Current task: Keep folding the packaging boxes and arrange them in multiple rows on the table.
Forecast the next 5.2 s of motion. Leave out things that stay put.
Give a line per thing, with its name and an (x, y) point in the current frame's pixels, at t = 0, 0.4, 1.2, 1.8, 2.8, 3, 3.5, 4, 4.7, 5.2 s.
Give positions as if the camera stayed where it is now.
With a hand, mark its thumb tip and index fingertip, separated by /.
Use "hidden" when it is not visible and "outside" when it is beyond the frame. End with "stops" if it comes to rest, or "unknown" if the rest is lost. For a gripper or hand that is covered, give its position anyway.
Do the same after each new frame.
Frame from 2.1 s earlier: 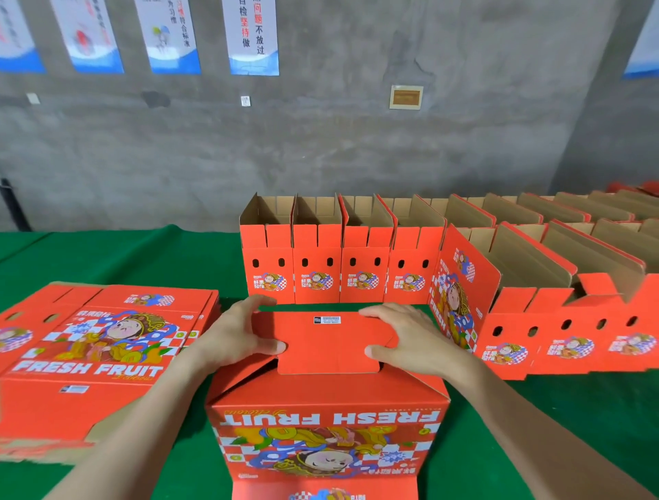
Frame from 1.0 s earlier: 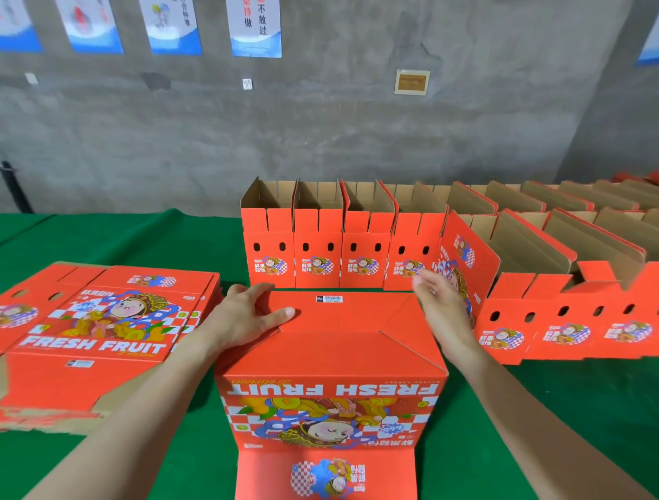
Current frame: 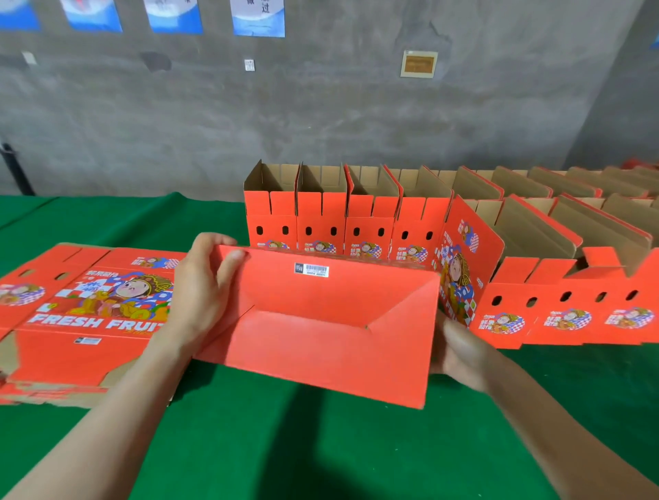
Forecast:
red fresh fruit box: (324, 320) (334, 302) (367, 319) (380, 302) (466, 273) (459, 270) (458, 267) (450, 267) stops
red fresh fruit box: (93, 309) (93, 309) (93, 309) (93, 309) (93, 309) (93, 309) (93, 309) (98, 319) (169, 340) (273, 291)
left hand: (240, 248)/(233, 243) (230, 272)/(218, 258) (278, 294)/(278, 288) (356, 276)/(356, 271) (444, 253)/(434, 251) (399, 239)/(399, 246) (217, 297)/(220, 310) (130, 325)/(111, 305) (153, 345)/(156, 322) (178, 306)/(184, 251)
right hand: (418, 299)/(395, 316) (413, 325)/(430, 267) (362, 407)/(350, 363) (383, 375)/(353, 333) (450, 356)/(430, 326) (415, 319)/(404, 299) (406, 308)/(406, 302) (353, 300)/(356, 285) (238, 326)/(232, 335) (339, 291)/(354, 304)

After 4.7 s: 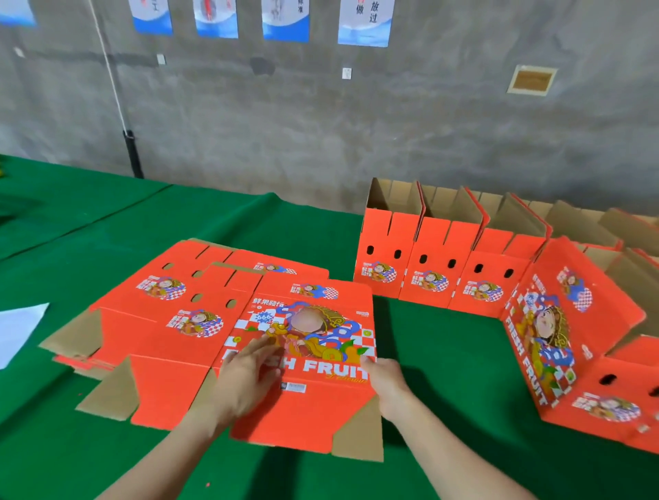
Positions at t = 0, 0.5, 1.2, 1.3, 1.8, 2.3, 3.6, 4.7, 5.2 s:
red fresh fruit box: (263, 345) (382, 321) (426, 371) (434, 376) (432, 397) (451, 390) (490, 438) (501, 448) (486, 441)
left hand: (280, 366)/(281, 339) (343, 348)/(355, 285) (480, 306)/(462, 301) (502, 311)/(484, 303) (482, 308)/(452, 310) (406, 281)/(404, 299) (430, 375)/(409, 322) (517, 405)/(499, 322) (488, 392)/(500, 339)
right hand: (361, 361)/(353, 370) (497, 352)/(505, 369) (618, 363)/(617, 340) (590, 360)/(607, 333) (578, 382)/(562, 360) outside outside (592, 438)/(599, 350) (620, 427)/outside

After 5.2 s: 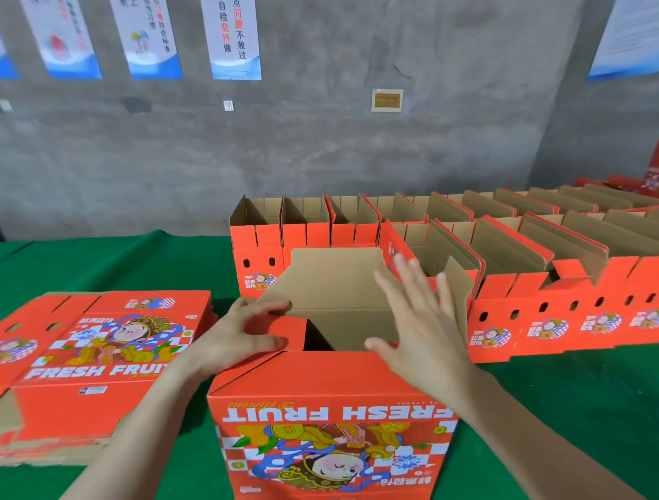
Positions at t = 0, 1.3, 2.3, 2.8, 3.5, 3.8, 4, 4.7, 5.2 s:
red fresh fruit box: (335, 392) (337, 401) (340, 403) (338, 403) (267, 339) (267, 351) (286, 326) (314, 337) (321, 325)
left hand: (286, 344)/(293, 302) (301, 339)/(291, 298) (304, 344)/(291, 303) (275, 326)/(266, 300) (178, 307)/(173, 291) (132, 320)/(145, 345) (157, 333)/(152, 330) (240, 308)/(256, 309) (285, 307)/(287, 292)
right hand: (360, 339)/(376, 264) (389, 326)/(383, 301) (379, 333)/(380, 302) (420, 292)/(409, 287) (363, 307)/(357, 330) (341, 310)/(341, 277) (318, 340)/(333, 288) (339, 463)/(303, 404) (337, 400)/(308, 361)

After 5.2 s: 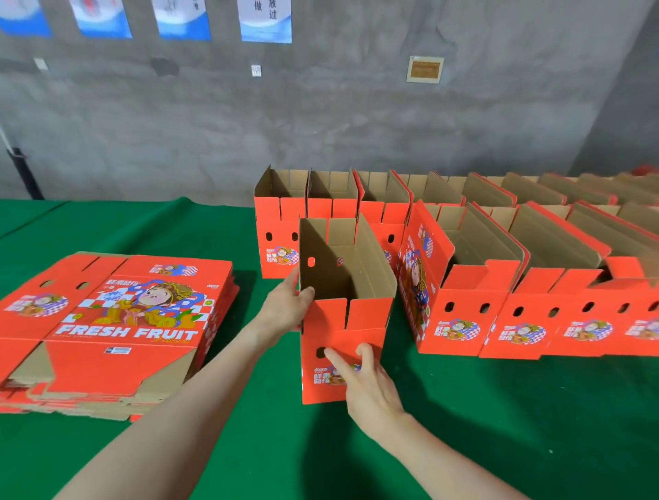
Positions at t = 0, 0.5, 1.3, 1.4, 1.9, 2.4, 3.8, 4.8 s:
red fresh fruit box: (345, 307) (418, 268) (440, 256) (439, 253) (402, 260) (434, 244) stops
red fresh fruit box: (108, 320) (108, 320) (108, 320) (108, 320) (108, 320) (111, 329) (220, 268) (309, 354)
left hand: (309, 286)/(312, 270) (376, 261)/(366, 252) (403, 245)/(389, 233) (404, 244)/(394, 241) (254, 309)/(247, 301) (164, 359)/(149, 335) (247, 208)/(223, 197) (379, 221)/(359, 246)
right hand: (356, 384)/(329, 342) (404, 352)/(382, 309) (420, 341)/(400, 300) (410, 332)/(401, 299) (393, 274)/(390, 241) (285, 315)/(275, 291) (346, 225)/(329, 228) (362, 303)/(387, 304)

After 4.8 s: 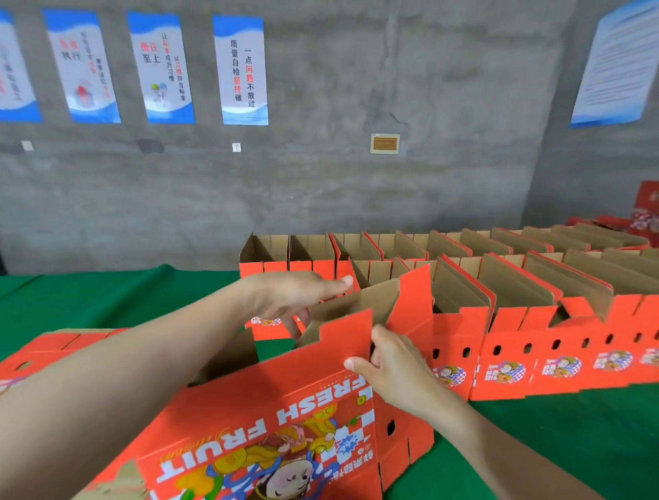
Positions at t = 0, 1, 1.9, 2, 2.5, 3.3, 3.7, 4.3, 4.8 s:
red fresh fruit box: (299, 412) (332, 438) (351, 449) (349, 448) (349, 452) (357, 451) (354, 450) (353, 444) (351, 449)
left hand: (353, 284)/(338, 305) (258, 332)/(273, 314) (271, 361)/(248, 355) (271, 379)/(251, 347) (261, 401)/(249, 352) (281, 360)/(281, 346) (288, 378)/(301, 328) (292, 375)/(296, 324) (286, 360)/(281, 368)
right hand: (344, 356)/(366, 355) (411, 375)/(404, 367) (423, 373)/(431, 381) (421, 391)/(435, 375) (429, 402)/(446, 371) (371, 406)/(376, 340) (428, 358)/(453, 293) (404, 394)/(396, 381) (424, 385)/(424, 402)

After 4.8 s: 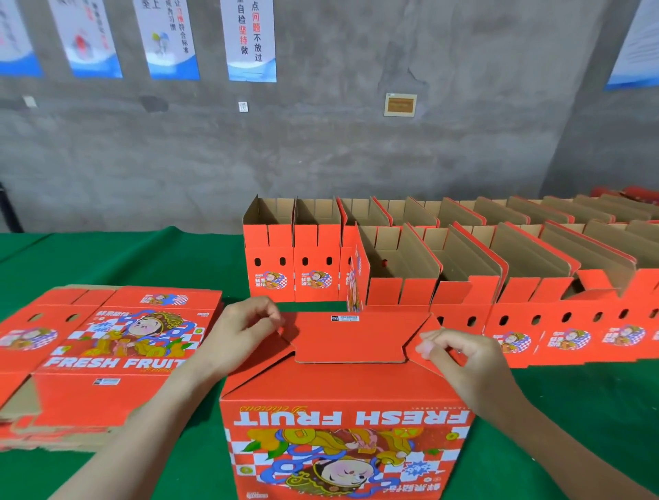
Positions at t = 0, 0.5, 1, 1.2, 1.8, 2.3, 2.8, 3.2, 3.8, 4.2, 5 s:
red fresh fruit box: (345, 407) (348, 409) (351, 413) (351, 414) (333, 409) (232, 368) (206, 352) (286, 300) (297, 330) (302, 321) (325, 286)
left hand: (285, 319)/(279, 327) (311, 347)/(303, 303) (312, 356)/(297, 315) (312, 358)/(298, 315) (253, 319)/(250, 308) (114, 330)/(132, 338) (76, 337)/(110, 340) (225, 332)/(232, 322) (268, 292)/(269, 297) (268, 292)/(274, 308) (274, 295)/(280, 296)
right hand: (425, 349)/(425, 366) (386, 339)/(384, 303) (385, 349)/(388, 308) (385, 351)/(388, 307) (429, 336)/(407, 355) (327, 323)/(325, 331) (273, 311)/(283, 258) (291, 347)/(279, 307) (322, 435)/(296, 389) (295, 333)/(292, 293) (288, 290)/(286, 260)

